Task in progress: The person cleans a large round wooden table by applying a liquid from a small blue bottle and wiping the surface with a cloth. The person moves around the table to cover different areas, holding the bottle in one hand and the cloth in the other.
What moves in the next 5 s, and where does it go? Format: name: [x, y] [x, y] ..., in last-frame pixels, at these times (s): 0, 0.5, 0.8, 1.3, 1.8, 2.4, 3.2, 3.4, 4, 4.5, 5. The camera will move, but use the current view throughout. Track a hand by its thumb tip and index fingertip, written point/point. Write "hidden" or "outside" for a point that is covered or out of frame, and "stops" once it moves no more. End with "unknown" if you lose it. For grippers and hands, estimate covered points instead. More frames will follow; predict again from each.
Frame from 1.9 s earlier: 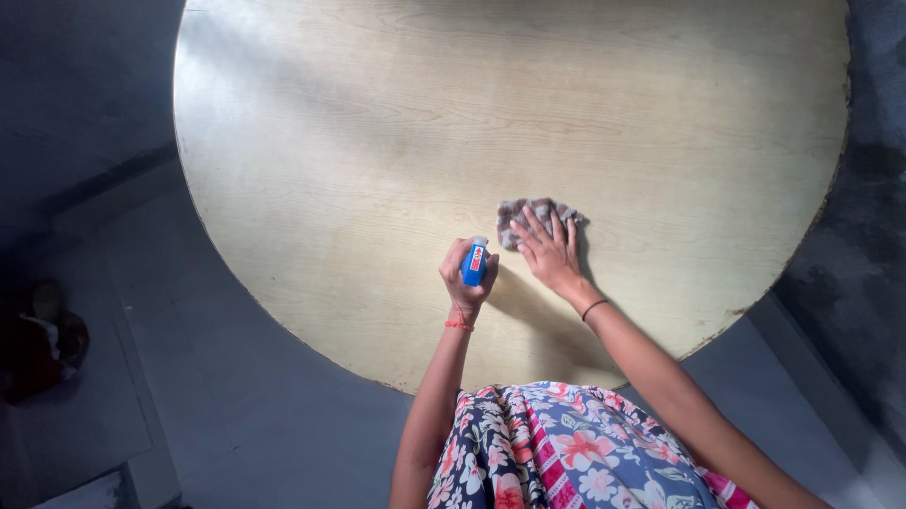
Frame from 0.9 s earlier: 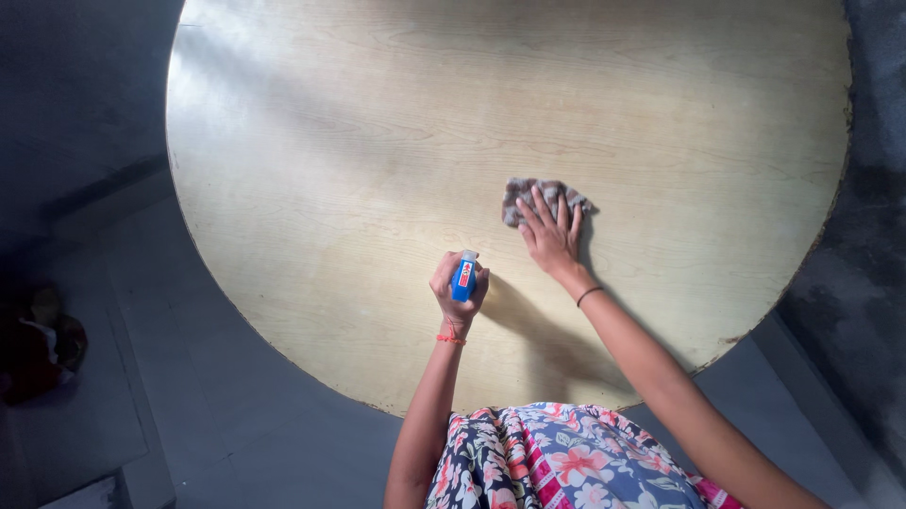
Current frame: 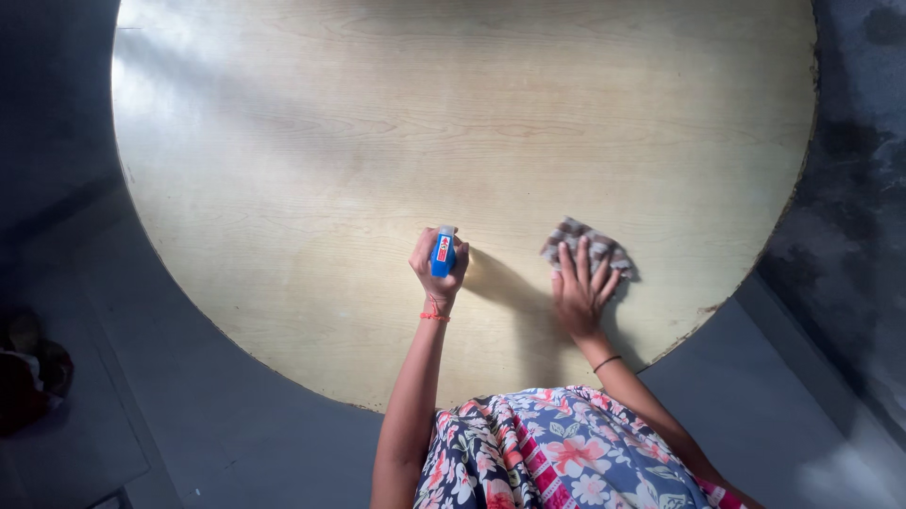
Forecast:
spray bottle with blue head: [444, 253] [442, 248] [439, 246] [442, 250] [498, 265] [517, 287] [523, 282] [525, 281] [526, 249] [524, 246] [519, 247]
brown and grey checked cloth: [587, 250] [667, 180] [667, 283] [656, 225] [638, 291] [659, 188] [533, 103] [618, 96] [591, 120] [732, 176] [620, 201]
left hand: [468, 240]/[455, 232] [462, 239]/[454, 230] [460, 240]/[451, 230] [464, 241]/[455, 232] [524, 256]/[511, 246] [539, 275]/[527, 265] [542, 267]/[527, 256] [543, 265]/[529, 253] [545, 236]/[533, 227] [546, 234]/[533, 222] [539, 240]/[528, 227]
right hand: [555, 274]/[564, 246] [636, 194]/[653, 167] [631, 297]/[649, 272] [626, 241]/[636, 214] [603, 310]/[612, 282] [626, 205]/[644, 178] [518, 131]/[511, 105] [592, 120]/[601, 90] [569, 146]/[568, 120] [701, 190]/[720, 166] [595, 225]/[597, 198]

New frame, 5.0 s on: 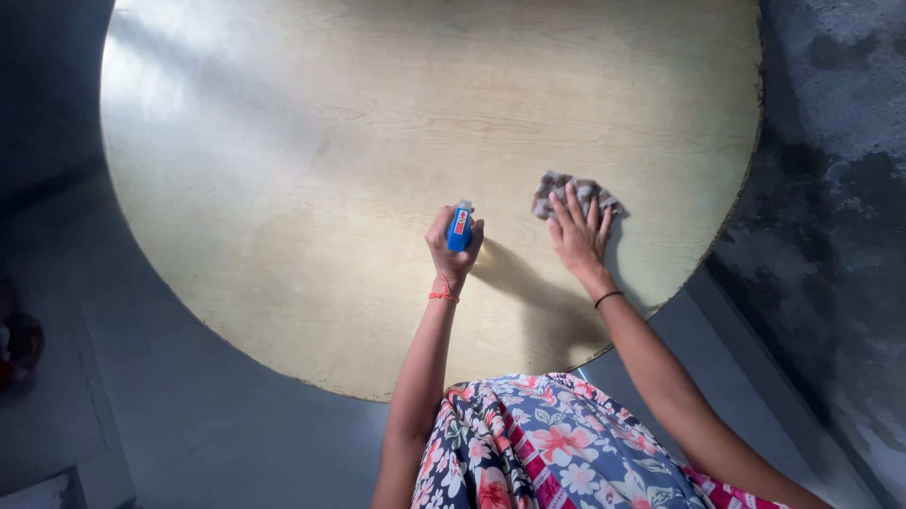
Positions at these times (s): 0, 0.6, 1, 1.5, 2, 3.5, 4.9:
spray bottle with blue head: [460, 228] [393, 268] [351, 273] [254, 270] [255, 267] [222, 334] [124, 243]
brown and grey checked cloth: [573, 199] [546, 260] [457, 220] [407, 278] [410, 199] [353, 336] [336, 233]
left hand: [480, 222]/[470, 210] [410, 256]/[401, 250] [369, 264]/[359, 255] [269, 258]/[258, 251] [270, 258]/[257, 245] [238, 323]/[228, 317] [136, 237]/[126, 224]
right hand: [549, 221]/[552, 195] [519, 285]/[525, 257] [437, 240]/[434, 217] [385, 305]/[385, 279] [386, 216]/[396, 189] [324, 361]/[334, 330] [311, 247]/[330, 223]

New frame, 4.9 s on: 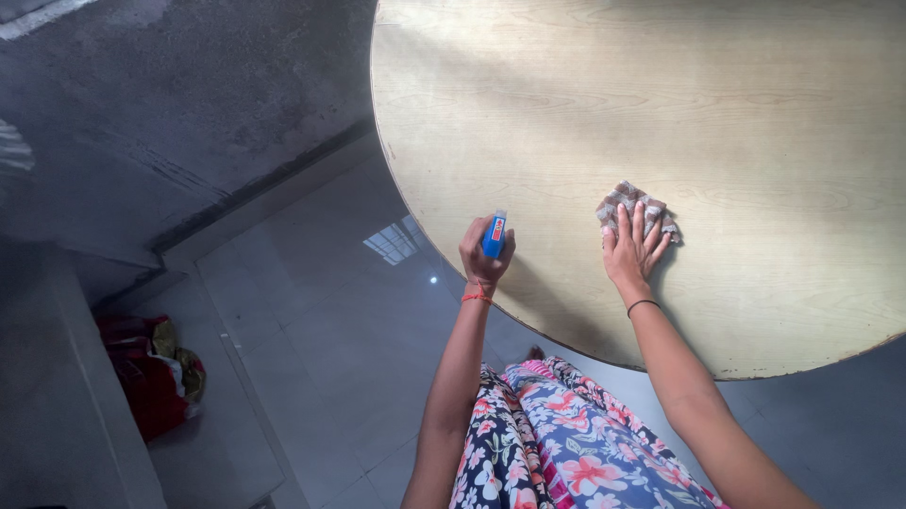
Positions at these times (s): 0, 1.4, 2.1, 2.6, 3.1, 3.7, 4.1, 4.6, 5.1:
spray bottle with blue head: [495, 236] [483, 157] [536, 163] [444, 133] [401, 137] [419, 175] [432, 194] [444, 215] [487, 261]
brown and grey checked cloth: [636, 215] [637, 213] [638, 230] [632, 243] [633, 244] [632, 244] [631, 244] [633, 245] [629, 262]
left hand: [510, 229]/[498, 217] [497, 155]/[491, 158] [552, 168]/[540, 165] [465, 127]/[448, 143] [424, 129]/[412, 141] [438, 177]/[425, 185] [449, 202]/[440, 204] [457, 227]/[446, 229] [489, 274]/[481, 273]
right hand: [605, 232]/[622, 206] [608, 234]/[624, 210] [605, 241]/[627, 223] [598, 255]/[621, 235] [601, 256]/[623, 237] [601, 257]/[623, 237] [601, 257]/[623, 237] [602, 253]/[624, 234] [594, 276]/[616, 256]

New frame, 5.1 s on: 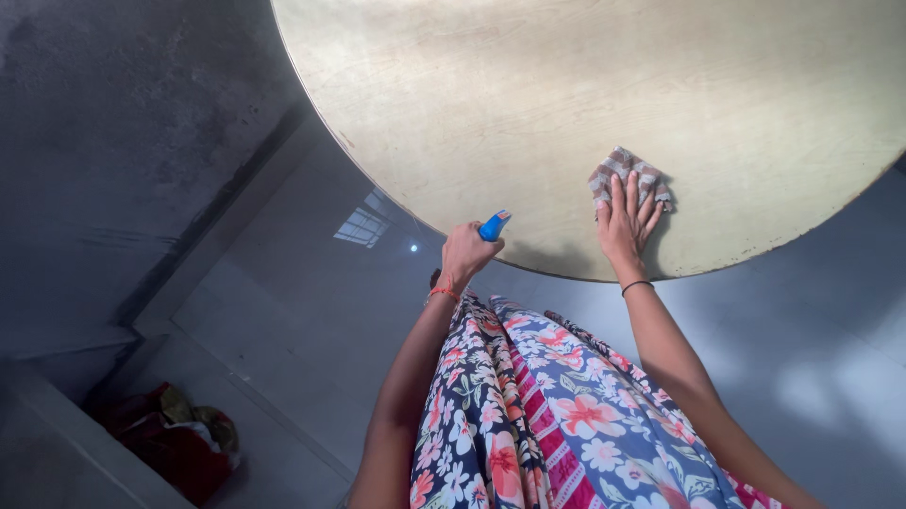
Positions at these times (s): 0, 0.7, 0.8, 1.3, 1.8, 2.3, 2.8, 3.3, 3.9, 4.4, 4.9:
spray bottle with blue head: [491, 229] [507, 197] [474, 184] [363, 103] [333, 56] [332, 55] [334, 52] [337, 52] [335, 53] [337, 54] [343, 63]
brown and grey checked cloth: [630, 182] [638, 223] [637, 222] [634, 223] [636, 207] [572, 257] [537, 152] [551, 230] [609, 163] [541, 176] [625, 192]
left hand: [499, 242]/[488, 243] [533, 205]/[508, 207] [503, 187]/[483, 192] [395, 100]/[375, 75] [355, 40]/[336, 25] [358, 44]/[342, 31] [357, 41]/[340, 29] [359, 42]/[343, 32] [359, 47]/[345, 38] [359, 48]/[344, 38] [364, 53]/[348, 41]
right hand: [598, 207]/[614, 180] [606, 241]/[621, 214] [605, 242]/[619, 215] [600, 242]/[617, 215] [598, 210]/[620, 185] [548, 279]/[546, 251] [512, 171]/[506, 145] [522, 241]/[529, 215] [579, 176]/[594, 149] [514, 192]/[520, 165] [595, 192]/[620, 172]

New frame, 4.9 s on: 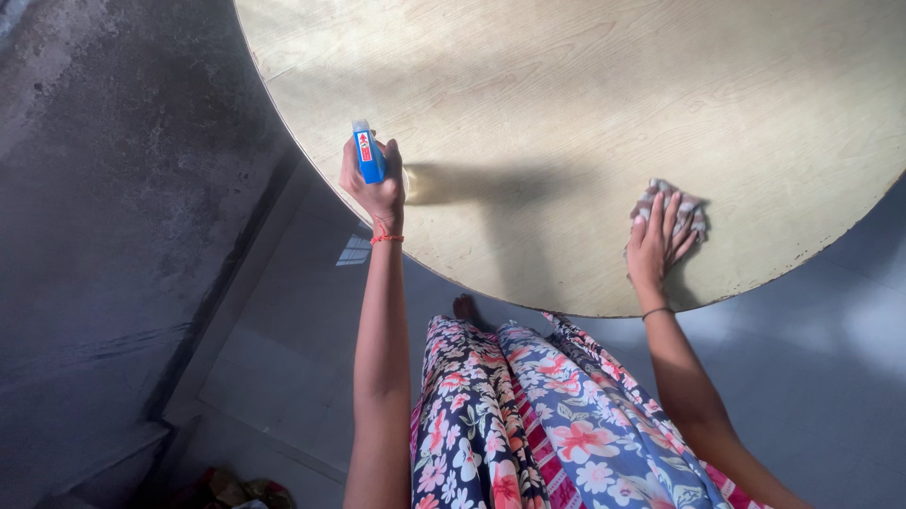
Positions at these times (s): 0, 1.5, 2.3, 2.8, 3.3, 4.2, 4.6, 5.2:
spray bottle with blue head: [369, 157] [369, 126] [316, 62] [327, 62] [320, 63] [308, 63] stops
brown and grey checked cloth: [670, 215] [475, 233] [434, 199] [444, 228] [480, 143] [559, 129] [502, 141] [606, 147]
left hand: [390, 142]/[371, 134] [385, 118]/[363, 101] [334, 60]/[312, 39] [343, 61]/[322, 39] [338, 63]/[318, 40] [329, 60]/[309, 43] [323, 50]/[304, 38] [326, 51]/[309, 39]
right hand: [638, 219]/[659, 194] [458, 262]/[446, 238] [416, 224]/[406, 199] [418, 245]/[421, 216] [456, 161]/[459, 131] [531, 148]/[541, 117] [483, 170]/[479, 140] [579, 166]/[590, 137]

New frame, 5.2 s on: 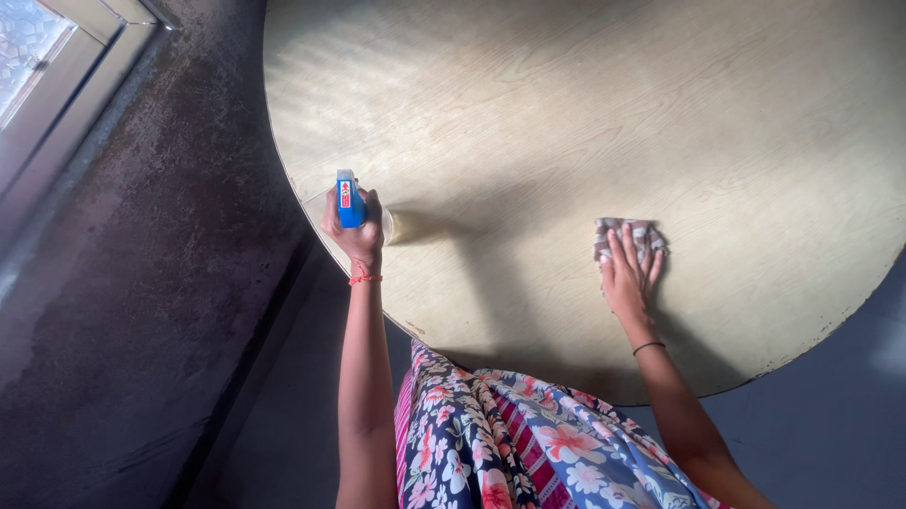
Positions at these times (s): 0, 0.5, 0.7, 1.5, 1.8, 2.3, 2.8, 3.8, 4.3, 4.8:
spray bottle with blue head: [350, 202] [356, 203] [356, 203] [358, 197] [361, 195] [362, 193] [295, 172] [287, 155] [279, 151] [277, 153]
brown and grey checked cloth: [628, 242] [581, 152] [541, 208] [481, 155] [517, 209] [448, 172] [512, 180] [445, 171] [380, 260] [437, 168]
left hand: [372, 191]/[357, 183] [375, 193]/[355, 181] [375, 192]/[354, 180] [373, 188]/[355, 176] [376, 186]/[358, 174] [377, 184]/[355, 172] [312, 164]/[289, 154] [306, 148]/[282, 138] [301, 143]/[276, 133] [298, 144]/[279, 137]
right hand: [603, 259]/[611, 232] [550, 168]/[560, 140] [525, 231]/[522, 203] [463, 180]/[456, 156] [506, 238]/[493, 211] [427, 197]/[422, 172] [496, 209]/[488, 181] [429, 204]/[419, 176] [379, 300]/[355, 284] [423, 197]/[412, 172]

